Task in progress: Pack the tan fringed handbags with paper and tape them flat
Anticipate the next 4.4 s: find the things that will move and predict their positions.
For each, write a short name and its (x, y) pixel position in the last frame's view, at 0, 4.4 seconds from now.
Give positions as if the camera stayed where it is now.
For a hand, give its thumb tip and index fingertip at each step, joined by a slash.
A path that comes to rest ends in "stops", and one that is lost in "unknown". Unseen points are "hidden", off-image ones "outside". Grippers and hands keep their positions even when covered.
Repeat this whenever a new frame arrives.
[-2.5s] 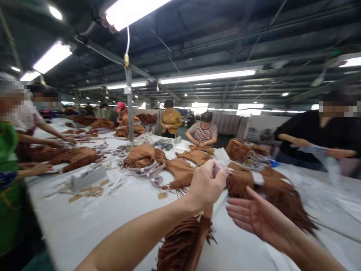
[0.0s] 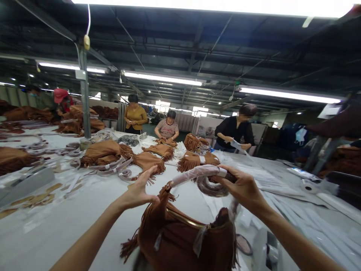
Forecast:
left hand: (159, 201)/(156, 168) (179, 267)/(184, 248)
right hand: (216, 177)/(214, 168) outside

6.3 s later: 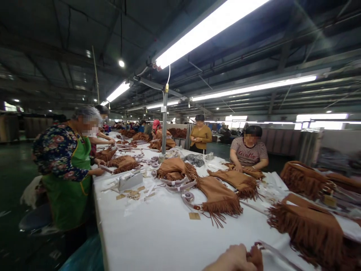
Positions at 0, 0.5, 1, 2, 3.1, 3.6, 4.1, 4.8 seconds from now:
tan fringed handbag with wrapped strap: (255, 260) hidden outside outside outside outside outside outside
left hand: outside/(249, 256) outside outside outside/(213, 269) outside outside outside outside

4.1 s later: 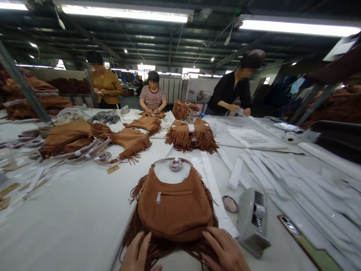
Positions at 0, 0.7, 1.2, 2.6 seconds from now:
left hand: (155, 255)/(152, 232) (167, 219)/(164, 215) (159, 213)/(153, 215) (160, 208)/(155, 217)
right hand: (204, 252)/(200, 231) (190, 215)/(196, 213) (191, 206)/(196, 212) (190, 212)/(190, 208)

